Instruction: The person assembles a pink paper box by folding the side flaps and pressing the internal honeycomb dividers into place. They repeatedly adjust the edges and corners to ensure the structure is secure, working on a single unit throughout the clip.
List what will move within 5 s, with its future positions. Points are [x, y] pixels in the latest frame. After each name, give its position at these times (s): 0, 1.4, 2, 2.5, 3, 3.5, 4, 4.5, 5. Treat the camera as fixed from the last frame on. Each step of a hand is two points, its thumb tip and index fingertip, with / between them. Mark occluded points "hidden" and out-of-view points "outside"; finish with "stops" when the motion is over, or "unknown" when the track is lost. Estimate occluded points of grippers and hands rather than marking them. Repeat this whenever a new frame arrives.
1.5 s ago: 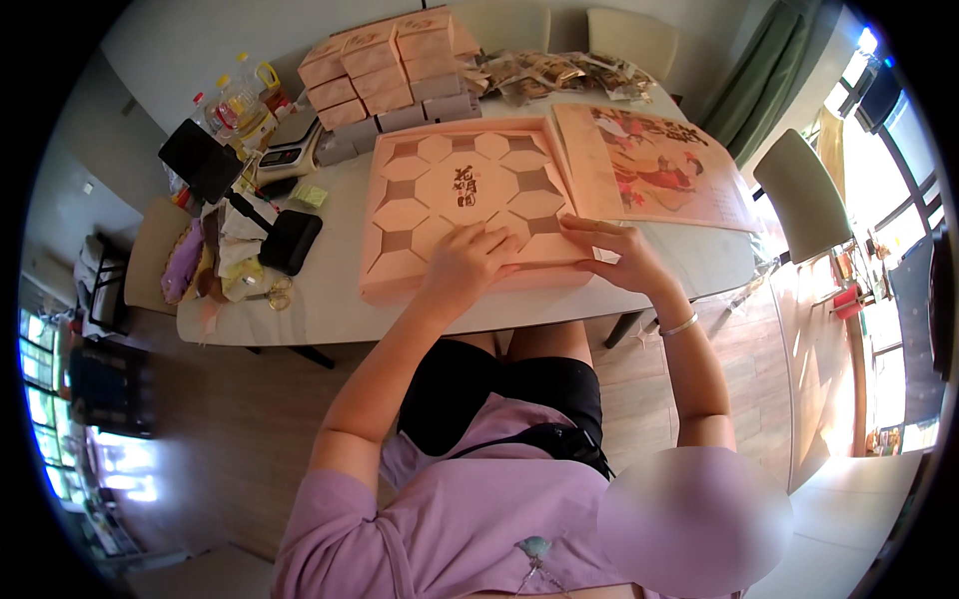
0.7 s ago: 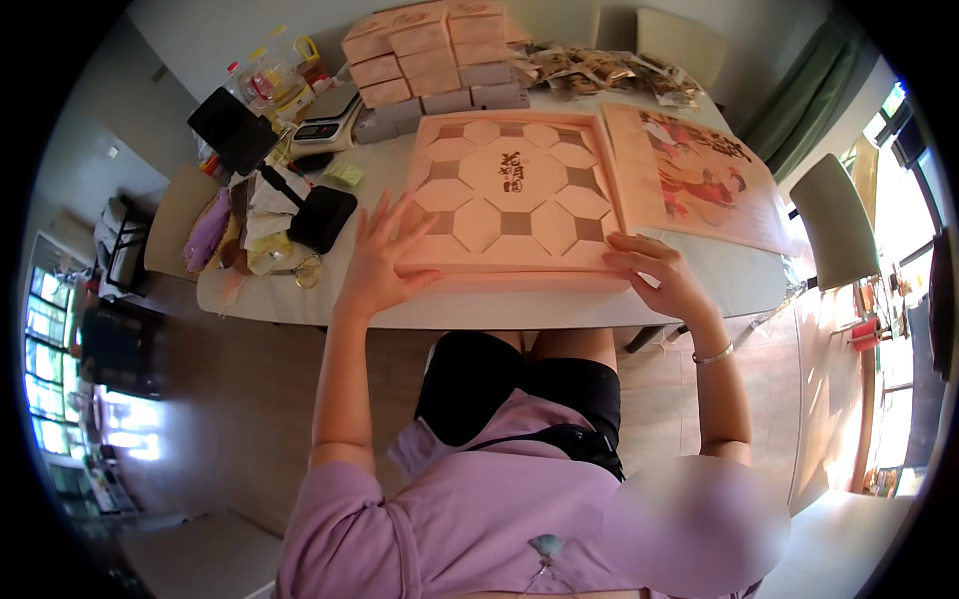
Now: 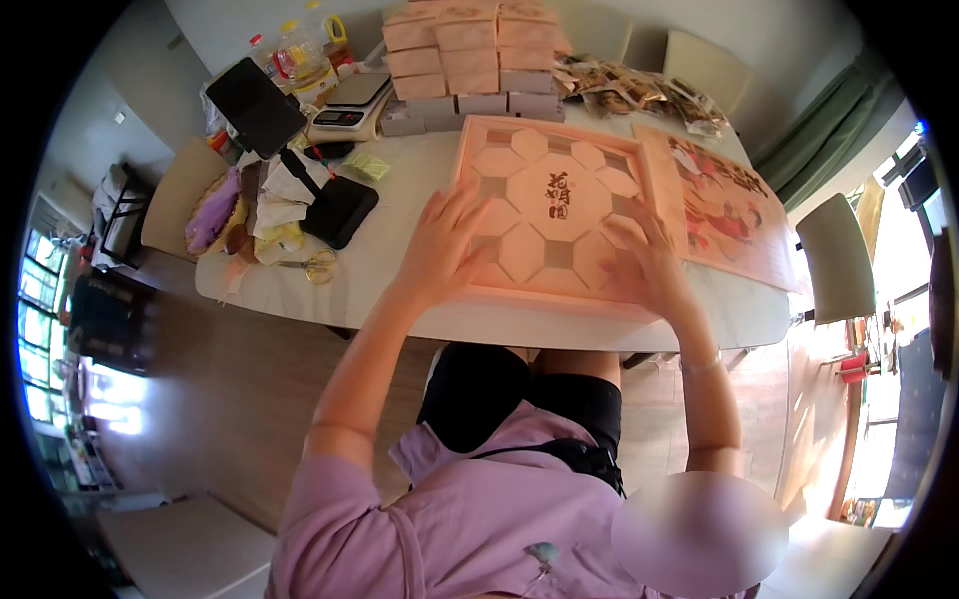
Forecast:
pink paper box with honeycomb dividers: [557, 202] [549, 217] [554, 215] [551, 216] [551, 237] [542, 238] [532, 241] [558, 249] [556, 258]
left hand: [498, 249]/[486, 197] [538, 197]/[517, 145] [511, 289]/[506, 192] [519, 309]/[519, 204] [542, 338]/[535, 258] [441, 286]/[451, 233] [457, 330]/[432, 291] [553, 373]/[529, 341] [502, 372]/[501, 317]
right hand: [602, 264]/[605, 220] [564, 191]/[600, 156] [649, 320]/[662, 309] [640, 322]/[649, 312] [577, 256]/[589, 202] [566, 317]/[564, 252] [676, 312]/[681, 283] [673, 297]/[688, 260] [583, 286]/[604, 222]

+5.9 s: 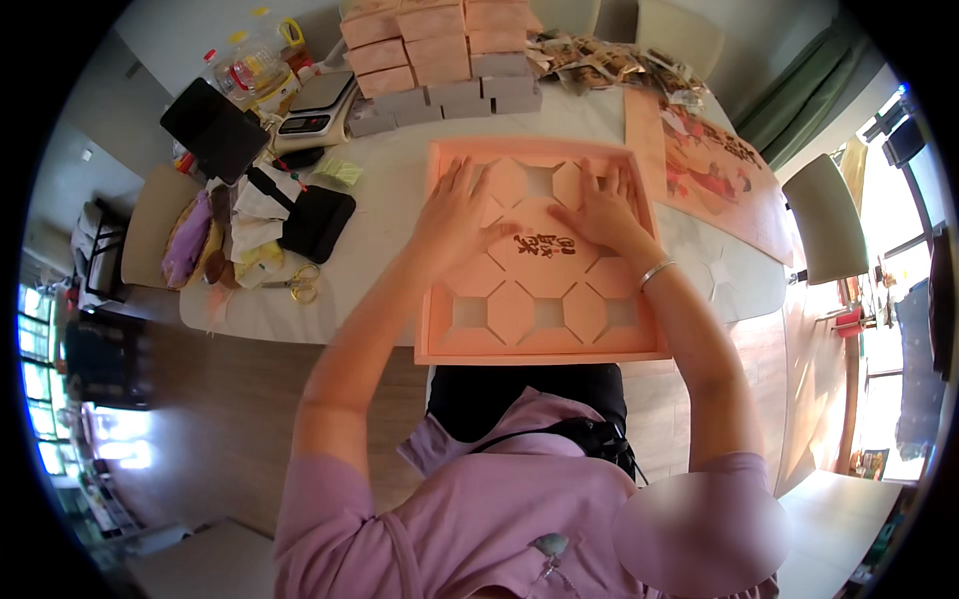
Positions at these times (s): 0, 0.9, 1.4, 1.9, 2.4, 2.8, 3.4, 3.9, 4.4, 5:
pink paper box with honeycomb dividers: [542, 247] [544, 249] [543, 248] [544, 246] [552, 230] [553, 228] [552, 233] [548, 239] [545, 238] [543, 251]
left hand: [516, 235]/[490, 167] [529, 390]/[533, 338] [534, 369]/[541, 337] [536, 371]/[535, 345] [491, 365]/[485, 331] [490, 356]/[492, 329] [494, 359]/[490, 339] [585, 380]/[591, 336] [604, 346]/[606, 321] [586, 370]/[591, 358]
right hand: [551, 209]/[585, 158] [558, 376]/[563, 332] [558, 372]/[557, 341] [558, 366]/[560, 355] [526, 360]/[516, 319] [518, 353]/[510, 325] [516, 365]/[504, 341] [633, 353]/[641, 324] [623, 347]/[625, 316] [646, 357]/[643, 340]

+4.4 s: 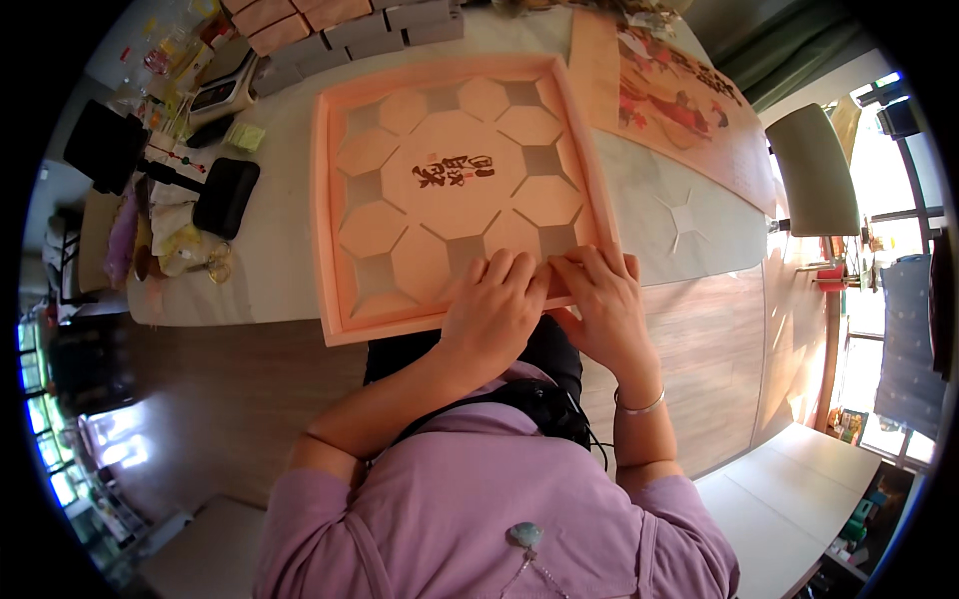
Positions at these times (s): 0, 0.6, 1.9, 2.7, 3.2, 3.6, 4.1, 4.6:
pink paper box with honeycomb dividers: [457, 180] [456, 195] [478, 158] [448, 163] [451, 164] [448, 163] [433, 156] [435, 157]
left hand: [536, 303]/[537, 274] [513, 333]/[519, 318] [408, 300]/[402, 271] [426, 328]/[424, 269] [444, 298]/[441, 271] [432, 295]/[431, 278] [480, 315]/[492, 263] [470, 299]/[471, 291]
right hand: [558, 305]/[558, 269] [582, 320]/[577, 301] [434, 298]/[418, 267] [469, 309]/[467, 263] [468, 299]/[462, 274] [462, 302]/[456, 281] [499, 320]/[505, 276] [502, 309]/[500, 289]

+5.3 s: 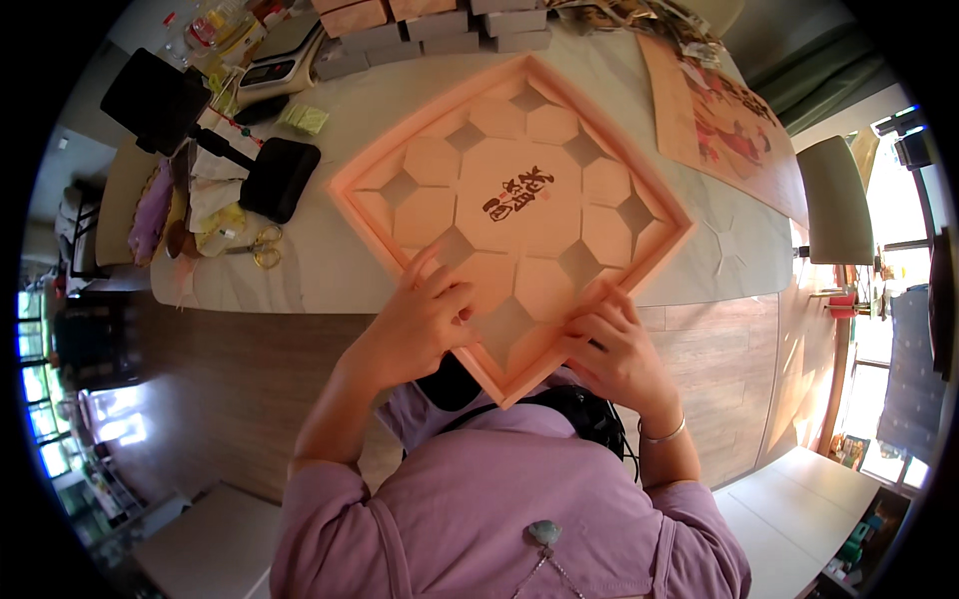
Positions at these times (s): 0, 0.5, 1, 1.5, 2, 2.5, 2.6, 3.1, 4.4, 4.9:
pink paper box with honeycomb dividers: [517, 201] [549, 179] [546, 169] [544, 168] [528, 169] [527, 166] [528, 167] [519, 172] [507, 152] [505, 153]
left hand: [446, 336]/[468, 342] [437, 289]/[459, 277] [482, 317]/[473, 278] [475, 307]/[462, 291] [475, 325]/[473, 272] [512, 297]/[509, 281] [511, 296]/[507, 288] [509, 315]/[506, 283] [491, 301]/[490, 265] [567, 305]/[574, 265]
right hand: [572, 352]/[570, 345] [520, 329]/[523, 318] [500, 313]/[488, 271] [491, 307]/[489, 291] [546, 313]/[547, 274] [540, 305]/[539, 279] [542, 303]/[538, 284] [567, 161]/[566, 109] [582, 263]/[589, 234] [577, 301]/[580, 261]

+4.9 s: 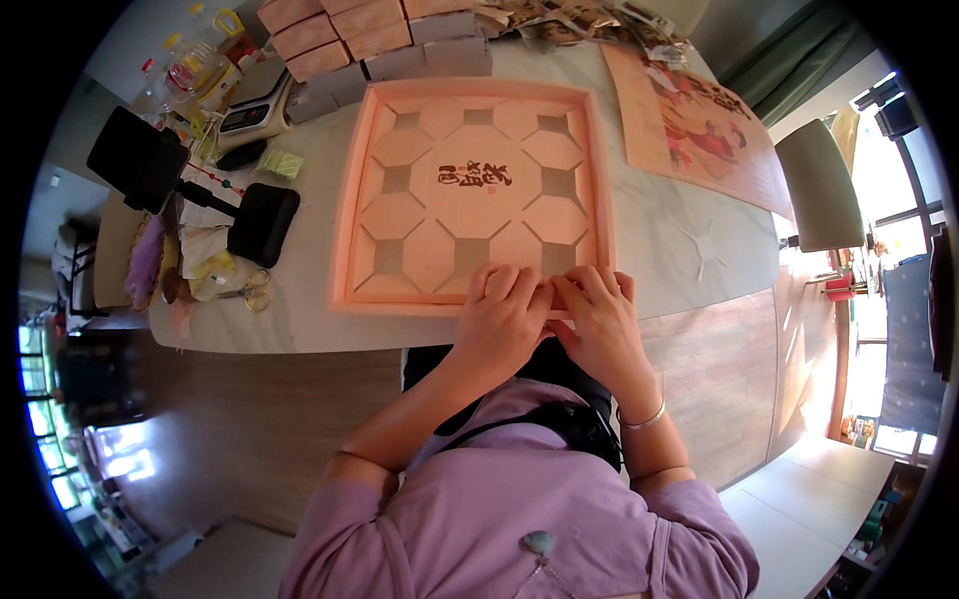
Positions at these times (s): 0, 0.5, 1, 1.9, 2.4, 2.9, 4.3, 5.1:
pink paper box with honeycomb dividers: [474, 184] [474, 187] [508, 208] [525, 213] [526, 210] [514, 205] [479, 204] [481, 202]
left hand: [546, 327]/[549, 289] [535, 319]/[537, 306] [455, 342]/[478, 338] [499, 359]/[486, 334] [482, 352]/[471, 344] [455, 348]/[442, 326] [493, 349]/[494, 304] [526, 335]/[521, 331]
right hand: [556, 323]/[554, 285] [551, 324]/[558, 309] [607, 333]/[591, 311] [518, 355]/[509, 330] [499, 352]/[497, 342] [516, 349]/[510, 319] [566, 348]/[571, 305] [551, 346]/[559, 327]

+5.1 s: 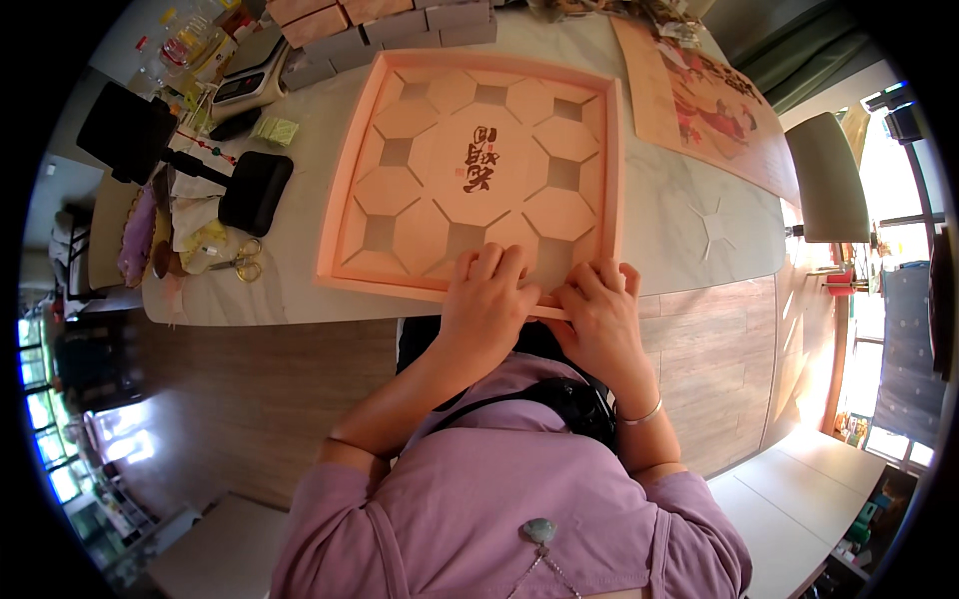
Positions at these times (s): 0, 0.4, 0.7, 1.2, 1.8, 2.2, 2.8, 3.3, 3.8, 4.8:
pink paper box with honeycomb dividers: [479, 168] [479, 175] [484, 177] [503, 192] [520, 184] [524, 178] stops
left hand: [524, 306]/[519, 302] [482, 331]/[495, 313] [513, 373]/[512, 339] [495, 393]/[481, 368] [477, 357]/[460, 330] [514, 365]/[496, 329] [489, 269]/[470, 225] [486, 262]/[467, 216] [485, 266]/[469, 222] [483, 267]/[468, 233]
right hand: [549, 319]/[558, 299] [566, 351]/[554, 320] [555, 335]/[549, 326] [577, 323]/[569, 303] [547, 321]/[557, 316] [564, 316]/[573, 270] [547, 290]/[558, 262] [516, 304]/[517, 281] [535, 268]/[529, 254] [501, 269]/[489, 249]

